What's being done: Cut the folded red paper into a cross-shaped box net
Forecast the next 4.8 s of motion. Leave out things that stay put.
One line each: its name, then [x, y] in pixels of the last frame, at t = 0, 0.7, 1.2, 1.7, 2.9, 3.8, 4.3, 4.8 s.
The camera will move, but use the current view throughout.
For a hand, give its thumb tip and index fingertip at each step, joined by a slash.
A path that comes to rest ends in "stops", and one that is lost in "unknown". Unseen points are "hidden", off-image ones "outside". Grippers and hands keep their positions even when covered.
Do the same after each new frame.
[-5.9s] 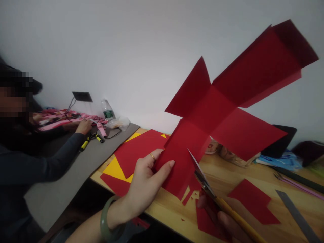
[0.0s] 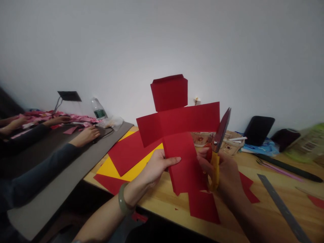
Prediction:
red cross-shaped paper box net: [175, 123] [165, 123] [159, 126] [145, 135] [139, 133] [139, 134] stops
scissors with yellow and red handles: [216, 152] [242, 162] [231, 179] [221, 197] [212, 189] [212, 187] [219, 185] [188, 191]
left hand: [186, 157]/[185, 153] [181, 155]/[181, 151] [181, 152]/[181, 150] [180, 158]/[177, 158] [172, 158]/[170, 157] [172, 157]/[170, 157] [170, 155]/[167, 155] [165, 148]/[171, 149]
right hand: [196, 156]/[200, 155] [222, 162]/[222, 159] unknown

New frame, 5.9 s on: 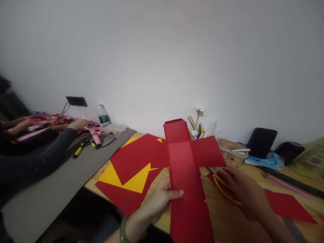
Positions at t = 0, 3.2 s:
red cross-shaped paper box net: [181, 155] [151, 157]
notched red paper scrap: [289, 206] [267, 202]
left hand: [189, 192]/[191, 181] [169, 159]/[171, 156]
right hand: [222, 171]/[219, 173] [283, 215]/[277, 199]

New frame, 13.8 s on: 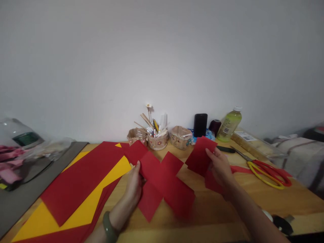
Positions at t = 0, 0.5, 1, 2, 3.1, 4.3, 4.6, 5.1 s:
red cross-shaped paper box net: hidden [161, 180] [160, 181] [168, 187] [163, 182] [169, 186] [177, 185] [172, 182]
long red paper offcut: [201, 155] [215, 159] [229, 163] stops
four-sided red paper scrap: [215, 182] [215, 182] [212, 181] [219, 171] stops

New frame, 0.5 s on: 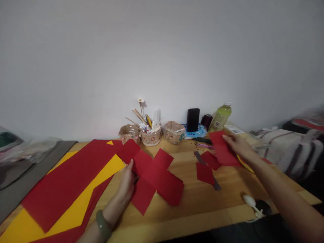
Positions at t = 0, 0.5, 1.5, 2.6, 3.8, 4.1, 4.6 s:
red cross-shaped paper box net: [154, 175] [153, 176] [162, 181] [156, 177] [162, 180] [170, 179] [165, 177]
long red paper offcut: [207, 153] [220, 156] stops
four-sided red paper scrap: [205, 173] [204, 173] [210, 163] stops
left hand: [135, 160]/[139, 159] [137, 163]/[141, 161] [141, 164]/[134, 156] [163, 192]/[158, 168] [163, 195]/[157, 168] [164, 194]/[166, 181] [164, 198]/[168, 194]

